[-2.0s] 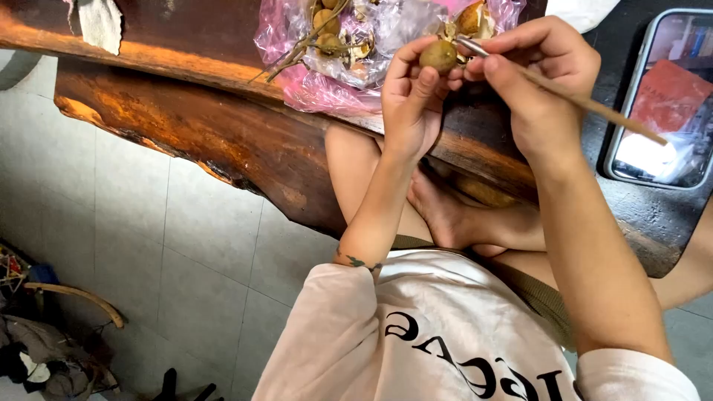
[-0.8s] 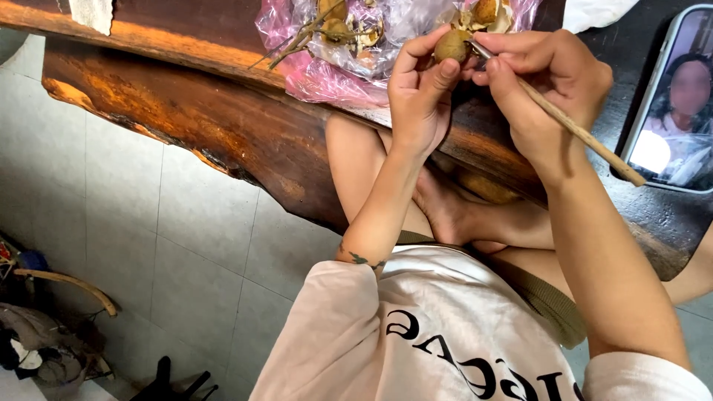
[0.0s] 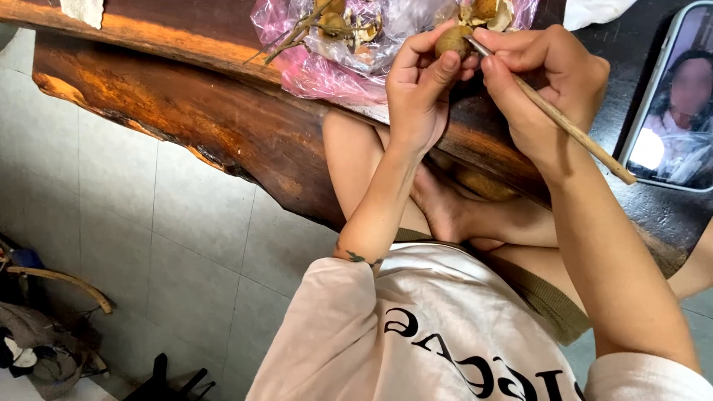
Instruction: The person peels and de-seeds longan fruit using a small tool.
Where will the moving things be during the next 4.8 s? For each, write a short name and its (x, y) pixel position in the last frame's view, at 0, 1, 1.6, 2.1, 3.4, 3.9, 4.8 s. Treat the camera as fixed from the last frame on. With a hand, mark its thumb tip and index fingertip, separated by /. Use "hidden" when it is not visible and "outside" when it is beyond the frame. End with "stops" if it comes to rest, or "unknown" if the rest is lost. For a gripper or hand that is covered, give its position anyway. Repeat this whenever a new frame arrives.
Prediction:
round brown longan fruit: (453, 43) (457, 40) (471, 38) (472, 39) (456, 42) (458, 40) (437, 35)
wooden-handled tool with metal tip: (551, 111) (555, 103) (595, 89) (593, 77) (590, 79) (591, 79) (600, 53)
left hand: (451, 56)/(450, 32) (449, 48)/(455, 26) (471, 60)/(462, 22) (471, 57)/(466, 23) (456, 54)/(452, 26) (460, 54)/(456, 27) (428, 48)/(429, 17)
right hand: (494, 56)/(512, 73) (492, 53)/(512, 63) (493, 60)/(516, 56) (509, 47)/(523, 50) (508, 46)/(516, 54) (507, 44)/(518, 53) (562, 17)/(533, 45)

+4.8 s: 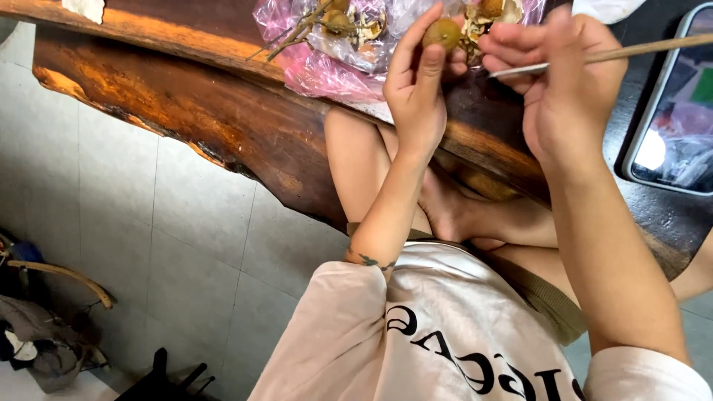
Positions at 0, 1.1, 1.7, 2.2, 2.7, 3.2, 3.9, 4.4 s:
round brown longan fruit: (442, 36) (467, 40) (476, 46) (471, 44) (470, 44) (459, 39) (470, 46) (474, 47)
wooden-handled tool with metal tip: (607, 56) (599, 80) (609, 61) (592, 117) (603, 101) (600, 74) (602, 73) (578, 124)
left hand: (433, 48)/(435, 17) (472, 62)/(462, 26) (478, 69)/(473, 37) (477, 64)/(465, 40) (472, 67)/(463, 35) (458, 59)/(451, 28) (475, 69)/(467, 41) (478, 69)/(466, 43)
right hand: (569, 19)/(540, 47) (502, 51)/(530, 57) (519, 49)/(554, 51) (497, 57)/(521, 72) (512, 57)/(537, 76) (513, 39)/(548, 46) (505, 47)/(539, 59) (499, 56)/(520, 74)

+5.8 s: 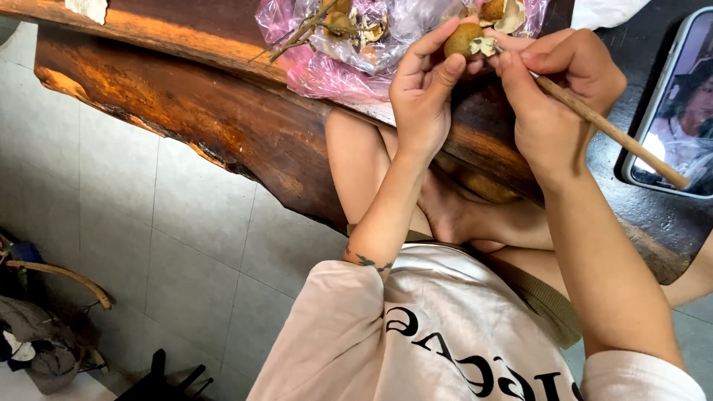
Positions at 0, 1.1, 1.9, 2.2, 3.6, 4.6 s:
round brown longan fruit: (463, 42) (454, 44) (469, 44) (491, 42) (462, 36) (470, 39)
wooden-handled tool with metal tip: (588, 115) (586, 99) (600, 95) (599, 95) (608, 93) (602, 98)
left hand: (456, 60)/(453, 30) (451, 60)/(450, 19) (466, 60)/(459, 27) (482, 57)/(479, 29) (449, 55)/(450, 19) (460, 59)/(459, 26)
right hand: (508, 51)/(530, 67) (510, 42)/(531, 51) (497, 56)/(528, 60) (523, 52)/(546, 68) (520, 42)/(549, 47) (501, 52)/(531, 54)

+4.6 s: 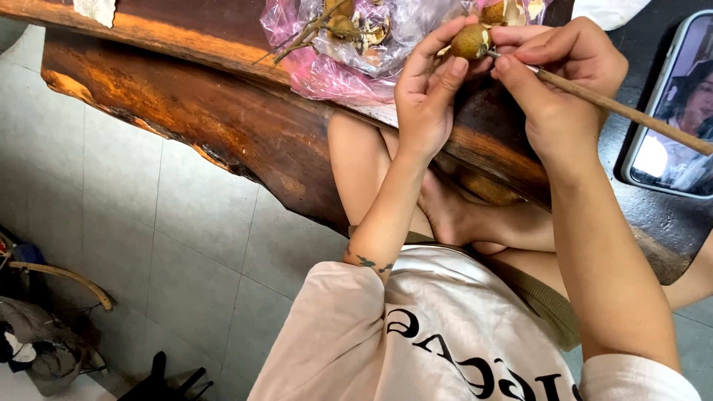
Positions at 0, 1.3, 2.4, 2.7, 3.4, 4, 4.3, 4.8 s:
round brown longan fruit: (470, 42) (468, 47) (469, 47) (474, 50) (453, 53) (457, 45) (462, 45) (463, 49)
wooden-handled tool with metal tip: (602, 101) (603, 89) (555, 102) (561, 110) (574, 100) (613, 76) (608, 71) (577, 110)
left hand: (460, 62)/(460, 29) (453, 57)/(460, 32) (459, 71)/(454, 44) (465, 73)/(459, 49) (431, 63)/(449, 32) (447, 63)/(452, 22) (451, 65)/(450, 22) (456, 72)/(446, 38)
right hand: (501, 55)/(531, 57) (519, 51)/(548, 58) (492, 58)/(502, 42) (507, 61)/(509, 55) (529, 49)/(528, 45) (539, 27)/(550, 17) (526, 47)/(547, 46) (502, 56)/(500, 53)

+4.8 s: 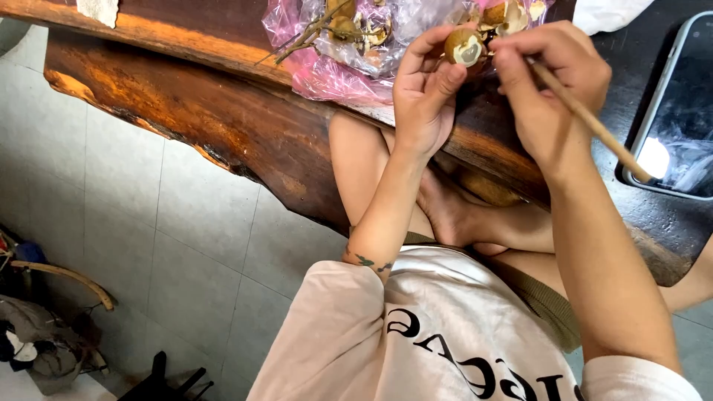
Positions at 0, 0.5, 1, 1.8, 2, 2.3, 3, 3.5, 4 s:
round brown longan fruit: (465, 48) (471, 54) (479, 57) (473, 51) (471, 49) (472, 51) (474, 55) (480, 55) (480, 53)
wooden-handled tool with metal tip: (579, 109) (586, 106) (611, 101) (609, 103) (611, 83) (604, 86) (598, 78) (602, 74) (609, 78)
left hand: (457, 70)/(447, 36) (474, 80)/(451, 56) (479, 81)/(458, 56) (453, 66)/(465, 31) (450, 62)/(464, 28) (452, 62)/(465, 27) (451, 64)/(469, 31) (459, 65)/(474, 33) (470, 65)/(474, 36)
right hand: (504, 54)/(502, 51) (494, 58)/(503, 54) (509, 61)/(514, 64) (528, 41)/(527, 25) (532, 44)/(562, 42) (517, 58)/(547, 60) (516, 61)/(538, 62) (518, 62)/(542, 61) (519, 55)/(548, 65)

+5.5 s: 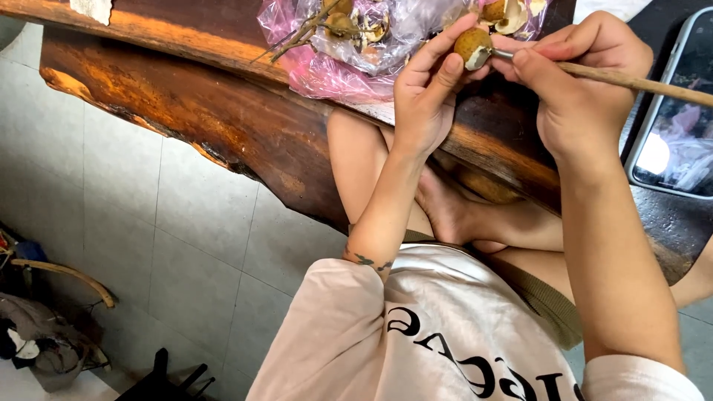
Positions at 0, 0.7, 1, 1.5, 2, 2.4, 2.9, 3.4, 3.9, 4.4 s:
round brown longan fruit: (472, 49) (458, 44) (469, 51) (477, 57) (471, 59) (483, 66) (473, 46) (474, 50) (480, 56) (474, 52)
wooden-handled tool with metal tip: (606, 77) (590, 91) (552, 101) (537, 124) (564, 126) (598, 106) (598, 102) (570, 110) (564, 115) (555, 116)
left hand: (455, 57)/(465, 28) (437, 52)/(453, 21) (444, 60)/(459, 36) (455, 63)/(465, 41) (440, 52)/(476, 47) (495, 91)/(477, 35) (477, 72)/(463, 29) (478, 74)/(462, 34) (481, 77)/(470, 40) (478, 73)/(466, 34)
right hand: (525, 46)/(555, 53) (514, 42)/(537, 42) (490, 61)/(499, 42) (510, 60)/(508, 56) (512, 74)/(507, 68) (520, 57)/(519, 58) (496, 53)/(503, 53) (506, 63)/(509, 53) (514, 64)/(513, 59) (501, 66)/(505, 50)

